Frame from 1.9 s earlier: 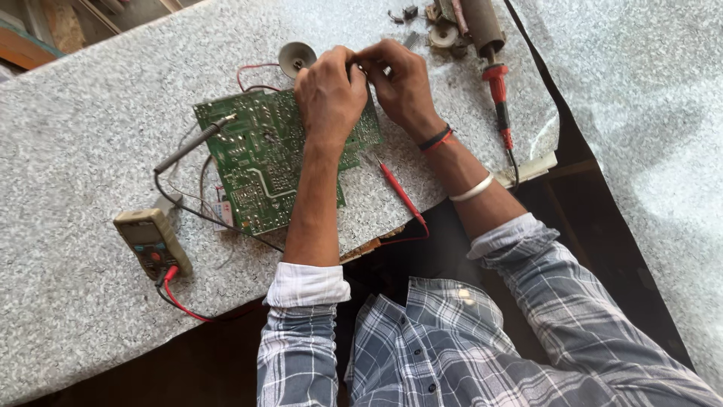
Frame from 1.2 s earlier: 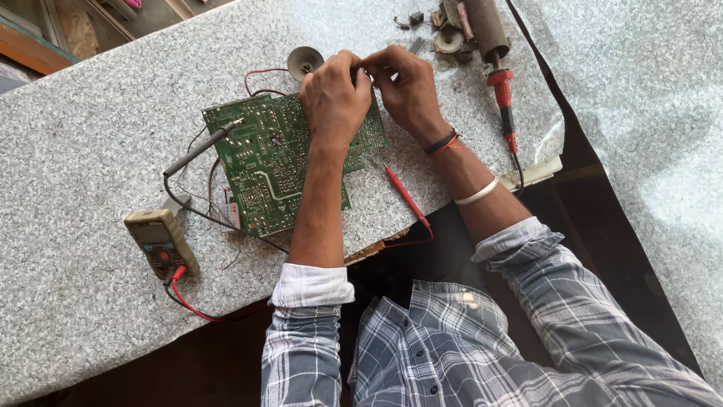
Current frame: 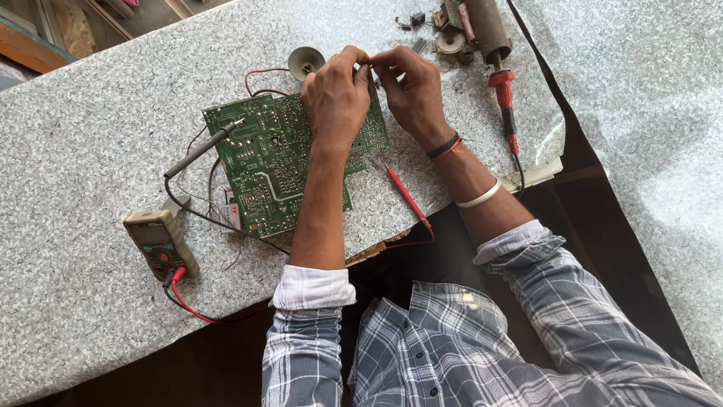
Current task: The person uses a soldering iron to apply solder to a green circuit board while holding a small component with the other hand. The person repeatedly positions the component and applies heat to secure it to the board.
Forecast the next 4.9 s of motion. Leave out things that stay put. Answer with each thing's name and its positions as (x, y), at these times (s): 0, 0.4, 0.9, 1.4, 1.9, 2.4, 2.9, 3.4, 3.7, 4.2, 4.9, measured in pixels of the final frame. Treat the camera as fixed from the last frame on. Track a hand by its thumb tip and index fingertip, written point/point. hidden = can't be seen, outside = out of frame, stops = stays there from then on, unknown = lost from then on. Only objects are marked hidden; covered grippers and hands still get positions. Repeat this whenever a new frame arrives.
left hand: (368, 69)/(362, 63) (366, 71)/(360, 67) (366, 70)/(359, 65) (366, 73)/(358, 71) (368, 69)/(359, 70) (368, 67)/(360, 66) (369, 74)/(361, 69) (367, 68)/(357, 72) (367, 67)/(358, 71) (350, 63)/(354, 58) (365, 62)/(359, 69)

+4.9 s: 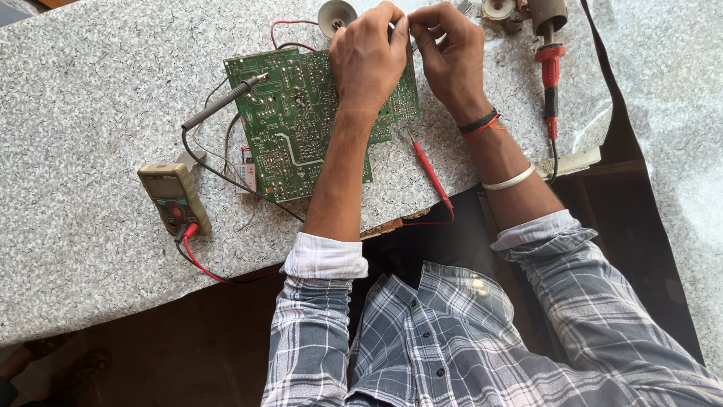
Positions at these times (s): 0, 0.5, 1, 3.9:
small thin metal component: (409, 25) (411, 23) (414, 22) (417, 101)
left hand: (406, 18)/(398, 27) (408, 18)/(397, 27) (404, 17)/(399, 25) (389, 27)/(386, 46)
right hand: (412, 24)/(413, 21) (414, 21)/(414, 18) (418, 21)/(419, 17) (424, 102)/(421, 97)

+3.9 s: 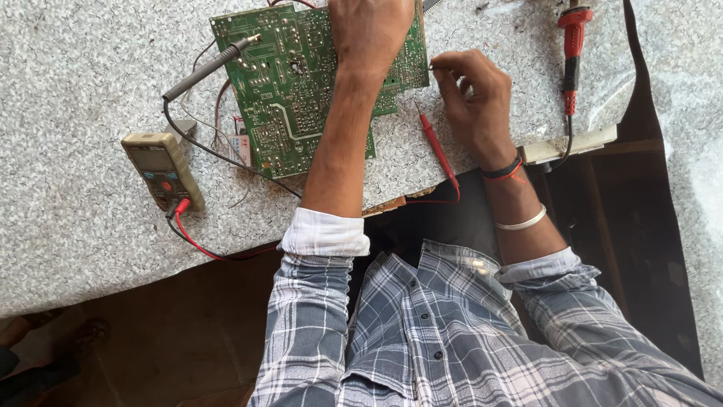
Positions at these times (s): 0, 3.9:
small thin metal component: (430, 68) (426, 50)
right hand: (437, 69)/(435, 64) (436, 54)/(435, 53)

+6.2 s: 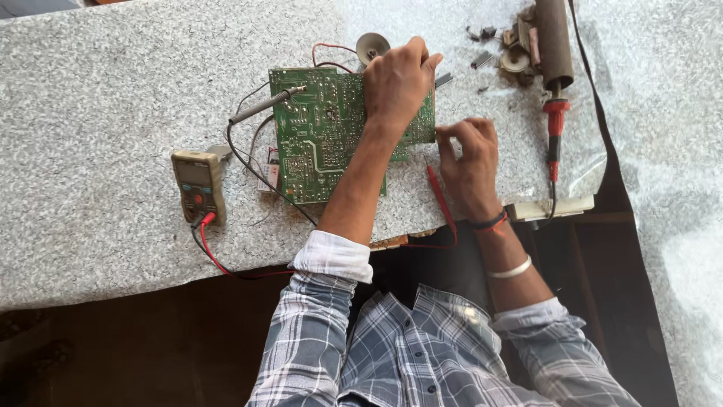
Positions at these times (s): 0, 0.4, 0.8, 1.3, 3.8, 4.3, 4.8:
small thin metal component: (436, 130) (436, 127) (436, 132) (435, 124) (435, 118) stops
right hand: (442, 135)/(441, 131) (439, 130)/(440, 128) (439, 136)/(438, 131) (439, 129)/(439, 126) (440, 119)/(438, 113) (438, 119)/(438, 113) (440, 120)/(442, 109)

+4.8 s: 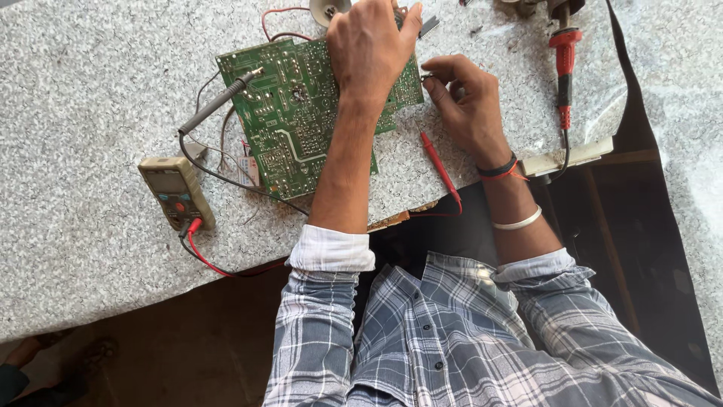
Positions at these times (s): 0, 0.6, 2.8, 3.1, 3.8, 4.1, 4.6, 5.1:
small thin metal component: (424, 75) (417, 80) (415, 64) (419, 87) (424, 59) (423, 63) (431, 63) (439, 57)
right hand: (426, 81)/(427, 68) (423, 83)/(420, 79) (419, 70)/(422, 66) (423, 91)/(426, 87) (427, 63)/(430, 58) (426, 65)/(429, 59) (436, 65)/(434, 57) (442, 64)/(445, 53)

